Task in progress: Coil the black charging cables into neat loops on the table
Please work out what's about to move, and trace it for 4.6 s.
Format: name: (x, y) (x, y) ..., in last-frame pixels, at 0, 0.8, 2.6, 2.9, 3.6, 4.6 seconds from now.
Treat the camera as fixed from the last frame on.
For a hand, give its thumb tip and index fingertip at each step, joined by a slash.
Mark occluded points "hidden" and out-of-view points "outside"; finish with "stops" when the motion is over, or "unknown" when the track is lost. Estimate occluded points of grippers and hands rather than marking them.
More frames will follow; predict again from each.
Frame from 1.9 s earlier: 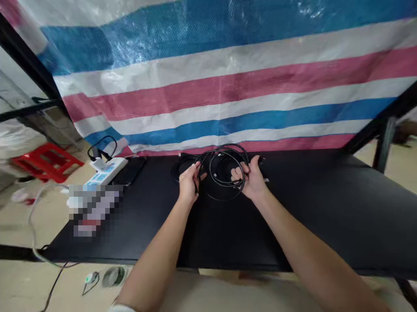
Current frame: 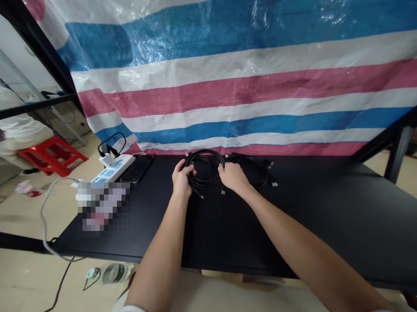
black charging cable: (206, 168) (191, 170) (211, 167) stops
black charging cable: (251, 170) (251, 170) (253, 165) (252, 166) (234, 161) (236, 155)
left hand: (194, 166)/(185, 161) (208, 185)/(211, 183) (211, 171)/(207, 165) (225, 178)/(219, 161) (199, 159)/(194, 166) (171, 165)/(169, 165)

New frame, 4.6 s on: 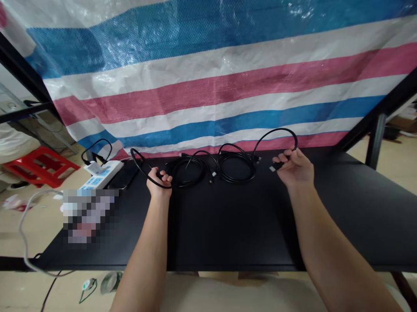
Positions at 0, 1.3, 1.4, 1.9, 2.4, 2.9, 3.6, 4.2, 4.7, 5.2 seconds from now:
black charging cable: (218, 154) (226, 150) (226, 151) (225, 157) (226, 157) (220, 164) (182, 163) (184, 170) stops
left hand: (157, 168)/(155, 169) (171, 164)/(170, 167) (172, 163)/(171, 168) (183, 160)/(181, 175) (183, 160)/(182, 174) (207, 175)/(201, 183) (167, 168)/(164, 171) (198, 186)/(198, 176) (197, 182)/(198, 181) (195, 178)/(198, 177)
right hand: (288, 148)/(291, 152) (244, 161)/(264, 154) (246, 160)/(262, 156) (255, 148)/(256, 162) (234, 161)/(246, 170) (229, 161)/(235, 176) (197, 163)/(198, 165) (198, 164)/(195, 164) (219, 161)/(215, 162) (249, 167)/(252, 168)

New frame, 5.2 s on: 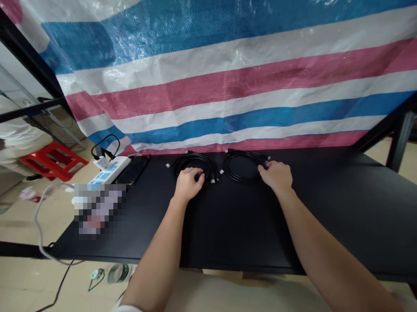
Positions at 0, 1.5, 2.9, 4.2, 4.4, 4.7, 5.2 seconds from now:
black charging cable: (244, 166) (246, 166) (231, 155) (235, 157) (235, 157) (237, 158) (233, 166)
left hand: (202, 175)/(205, 174) (214, 167)/(211, 172) (153, 164)/(158, 169) (192, 159)/(192, 165) (193, 160)/(193, 167) (195, 158)/(193, 171) (203, 165)/(200, 177)
right hand: (257, 166)/(260, 167) (292, 144)/(283, 152) (317, 141)/(308, 155) (241, 164)/(262, 160) (248, 155)/(262, 160) (267, 145)/(259, 159) (239, 163)/(252, 171)

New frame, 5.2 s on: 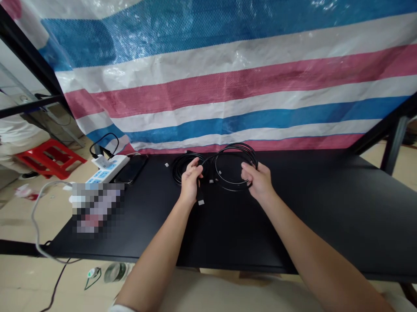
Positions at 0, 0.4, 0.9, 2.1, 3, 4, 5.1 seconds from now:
black charging cable: (192, 168) (192, 168) hidden hidden (240, 166) hidden (243, 167)
black charging cable: (231, 166) (225, 167) (212, 173) (190, 167) (239, 164) (245, 161) (216, 158)
left hand: (202, 165)/(198, 177) (205, 163)/(201, 174) (197, 159)/(193, 162) (181, 170)/(179, 163) (191, 172)/(191, 171) (198, 171)/(196, 174) (168, 155)/(173, 166)
right hand: (237, 163)/(250, 172) (236, 161)/(246, 175) (221, 170)/(228, 179) (191, 175)/(198, 173) (248, 166)/(250, 170) (261, 155)/(262, 155) (261, 162)/(261, 165)

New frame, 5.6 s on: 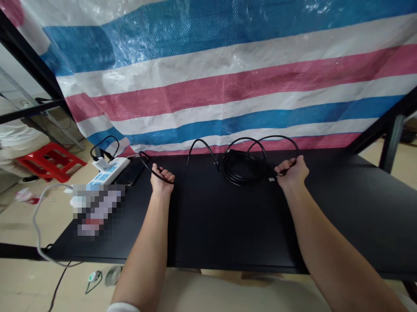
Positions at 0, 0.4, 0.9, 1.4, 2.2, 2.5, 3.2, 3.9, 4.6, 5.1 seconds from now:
black charging cable: (217, 156) (218, 159) (206, 161) (226, 155) (225, 173) (214, 168) (192, 171) (190, 168) (195, 167) (195, 167)
left hand: (155, 164)/(160, 170) (160, 161)/(165, 169) (158, 154)/(164, 167) (182, 153)/(185, 168) (203, 167)/(202, 174) (192, 164)/(193, 166) (184, 173)/(182, 166) (191, 184)/(201, 180) (199, 180)/(193, 168) (215, 178)/(211, 166)
right hand: (297, 146)/(290, 161) (284, 151)/(282, 154) (247, 165)/(253, 166) (236, 168)/(253, 162) (244, 167)/(243, 173) (225, 169)/(228, 174) (206, 170)/(206, 171) (219, 163)/(223, 162) (259, 166)/(259, 167) (260, 150)/(260, 152)

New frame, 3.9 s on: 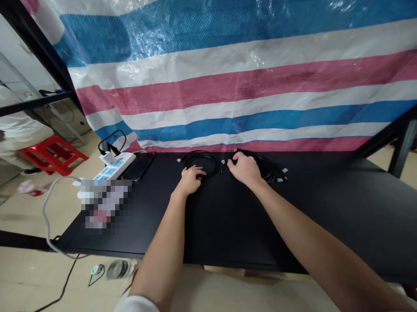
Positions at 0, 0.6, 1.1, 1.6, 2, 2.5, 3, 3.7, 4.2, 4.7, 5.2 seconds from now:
black charging cable: (257, 166) (251, 167) (252, 161) (236, 162) (228, 159) (219, 160) (218, 162) (221, 160) (233, 149) (243, 154) (230, 162)
black charging cable: (200, 165) (210, 163) stops
left hand: (199, 181)/(208, 178) (206, 177)/(200, 166) (224, 176)/(219, 164) unknown
right hand: (228, 161)/(231, 160) (267, 165)/(267, 167) (272, 150)/(271, 152) (268, 157)/(269, 160) (268, 162)/(267, 165) (267, 164)/(267, 165) (284, 148)/(283, 161) (259, 163)/(271, 160) unknown

